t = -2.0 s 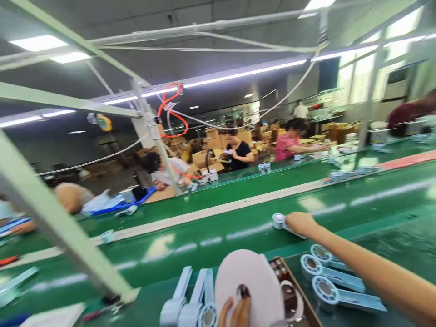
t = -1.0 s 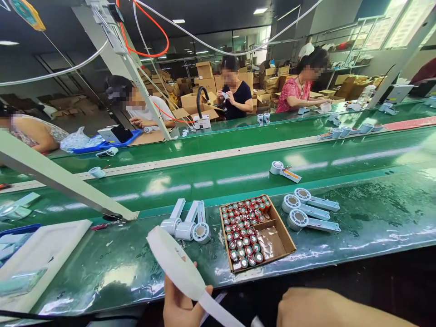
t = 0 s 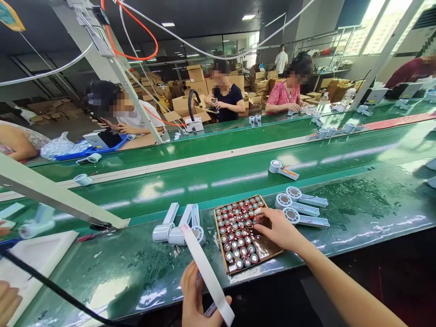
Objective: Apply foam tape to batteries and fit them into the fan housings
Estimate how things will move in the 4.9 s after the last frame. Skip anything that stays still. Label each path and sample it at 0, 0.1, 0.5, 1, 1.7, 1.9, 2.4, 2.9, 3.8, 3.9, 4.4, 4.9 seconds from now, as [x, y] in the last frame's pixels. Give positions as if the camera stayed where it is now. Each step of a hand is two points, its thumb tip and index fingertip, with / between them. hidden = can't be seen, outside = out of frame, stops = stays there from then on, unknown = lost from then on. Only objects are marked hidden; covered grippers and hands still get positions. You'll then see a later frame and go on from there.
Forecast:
white foam tape roll: [204, 271] [205, 270] [206, 272] [204, 274] [231, 257] [237, 259] [229, 260] [242, 244] [237, 217] stops
orange cylindrical battery: hidden hidden [255, 218] [262, 224] [281, 258] [282, 262] [273, 232] [330, 188] [337, 186] [334, 184] [289, 149] [254, 160]
light blue fan housing: [37, 223] [37, 223] [37, 223] [37, 223] [37, 223] [37, 223] [37, 223] [37, 223] [231, 173] [235, 175] [241, 169] [243, 170]
left hand: [224, 293]/[200, 267] [224, 293]/[202, 266] [225, 295]/[204, 267] [220, 293]/[198, 270] [228, 293]/[233, 265] [229, 296]/[241, 266] [245, 286]/[235, 258] [263, 289]/[246, 246] [214, 187]/[230, 179] [218, 184]/[235, 180] [237, 181]/[236, 178] [242, 174]/[238, 173]
right hand: [256, 226]/[254, 218] [257, 229]/[253, 219] [261, 229]/[257, 219] [274, 227]/[264, 224] [280, 247]/[275, 225] [275, 251]/[267, 232] [276, 235]/[273, 216] [335, 189]/[336, 182] [340, 194]/[337, 185] [337, 191]/[332, 181] [289, 167]/[288, 151] [251, 171]/[247, 166]

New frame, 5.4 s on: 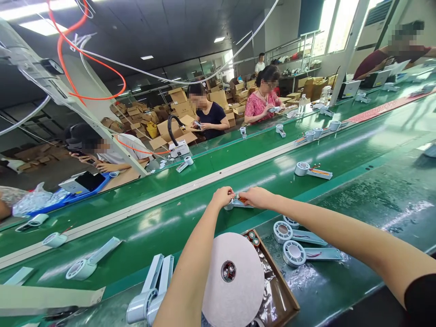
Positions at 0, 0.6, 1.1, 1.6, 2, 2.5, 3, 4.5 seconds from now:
white foam tape roll: [231, 277] [232, 277] [204, 302] outside outside outside outside outside
orange cylindrical battery: [242, 199] [243, 211] [245, 235] stops
orange cylindrical battery: hidden hidden hidden hidden hidden [262, 249] [257, 258] [282, 318]
light blue fan housing: [234, 203] [241, 195] [237, 235] stops
left hand: [236, 195]/[233, 195] [236, 263]/[237, 230] outside/[202, 310] outside outside outside outside outside
right hand: [245, 204]/[240, 200] [245, 202]/[245, 196] outside [256, 303]/[262, 294] [250, 281]/[258, 277] [268, 258]/[261, 263] [262, 265]/[256, 259] outside/[255, 273]

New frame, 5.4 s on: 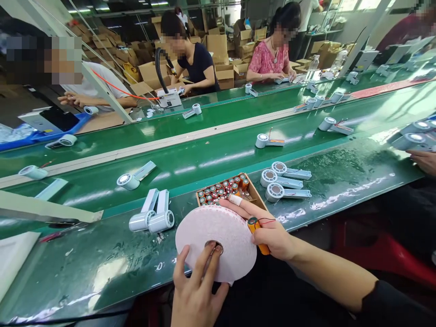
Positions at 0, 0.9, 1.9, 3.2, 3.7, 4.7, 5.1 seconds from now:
white foam tape roll: [216, 243] [211, 242] [212, 206] [212, 206] [180, 216] [170, 243] [184, 237]
orange cylindrical battery: [258, 235] [264, 210] [306, 198] hidden [258, 150] stops
orange cylindrical battery: hidden hidden hidden hidden hidden [245, 188] [254, 211]
light blue fan housing: [135, 176] [135, 176] [161, 166] [218, 159] [240, 155] stops
left hand: [214, 274]/[219, 249] [242, 260]/[218, 241] [169, 174]/[165, 171] [218, 176]/[218, 162] [197, 243]/[182, 221] [193, 263]/[167, 243] [191, 261]/[185, 242]
right hand: [252, 243]/[229, 197] [258, 214]/[262, 197] [301, 190]/[306, 175] [224, 168]/[226, 164] [220, 213]/[222, 213] [245, 192]/[247, 191] [254, 206]/[256, 182]

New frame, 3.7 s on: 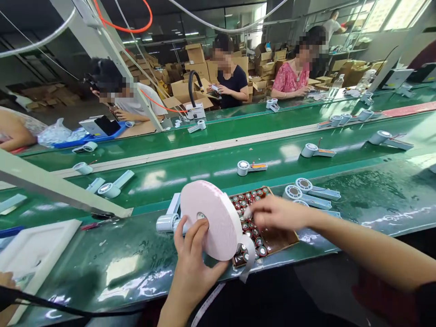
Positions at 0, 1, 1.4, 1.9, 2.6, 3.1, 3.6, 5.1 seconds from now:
white foam tape roll: [209, 219] [195, 245] [208, 241] [220, 235] [233, 228] [228, 228] stops
orange cylindrical battery: hidden [272, 203] [320, 244] [281, 233] [328, 192] [355, 201] [358, 198] hidden
light blue fan housing: [188, 212] [188, 212] [188, 212] [188, 212] [188, 212] [192, 203] [234, 169] [240, 174]
left hand: [221, 248]/[211, 223] [217, 269]/[191, 244] [213, 267]/[212, 245] [222, 262]/[229, 244] [220, 239]/[217, 219] [196, 208]/[195, 198] [229, 178]/[232, 174] [241, 184]/[237, 173]
right hand: [248, 220]/[247, 221] [268, 203]/[270, 203] [287, 218]/[288, 194] [263, 235]/[258, 214] [328, 190]/[342, 178] [346, 206]/[346, 194] [337, 208]/[332, 190] [241, 179]/[243, 175]

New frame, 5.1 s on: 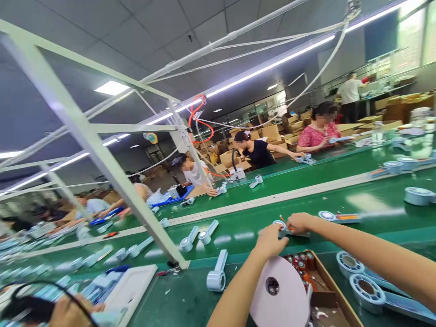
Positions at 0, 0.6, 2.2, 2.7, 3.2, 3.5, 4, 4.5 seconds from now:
white foam tape roll: [278, 292] [278, 292] [254, 271] [253, 285] [247, 280] [232, 293] [229, 304] [231, 305]
light blue fan housing: [285, 229] [289, 218] [298, 233] stops
left hand: [288, 240]/[283, 228] [286, 220]/[282, 216] [272, 310]/[252, 273] [277, 326]/[249, 286] [274, 320]/[248, 289] [266, 319]/[240, 306] [265, 324]/[244, 325] outside
right hand: [290, 235]/[292, 231] [290, 223]/[295, 221] outside [320, 263]/[314, 252] outside [286, 320]/[286, 322] [294, 319]/[295, 325] [294, 322]/[294, 324]

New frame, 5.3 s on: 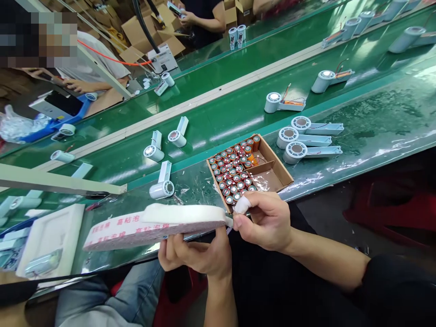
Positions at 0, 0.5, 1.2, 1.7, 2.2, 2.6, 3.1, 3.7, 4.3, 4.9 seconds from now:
white foam tape roll: [157, 227] [160, 229] [170, 220] [179, 215] [180, 209] [176, 212] [188, 206] [186, 207] [179, 210] [184, 201]
left hand: [213, 222]/[186, 231] [210, 221]/[187, 232] [216, 217]/[192, 224] [222, 215]/[198, 224] [224, 213]/[194, 218] [221, 213]/[192, 220] [232, 213]/[199, 217] [228, 211]/[196, 215] [223, 212]/[196, 218] [214, 247]/[183, 220]
right hand: [234, 220]/[239, 223] [237, 217]/[236, 223] [234, 216]/[233, 219] [240, 213]/[242, 216] [241, 213]/[243, 215] [235, 216]/[234, 219] [240, 214]/[241, 217] [235, 213]/[233, 214] [234, 210]/[233, 214] [232, 214]/[237, 220]

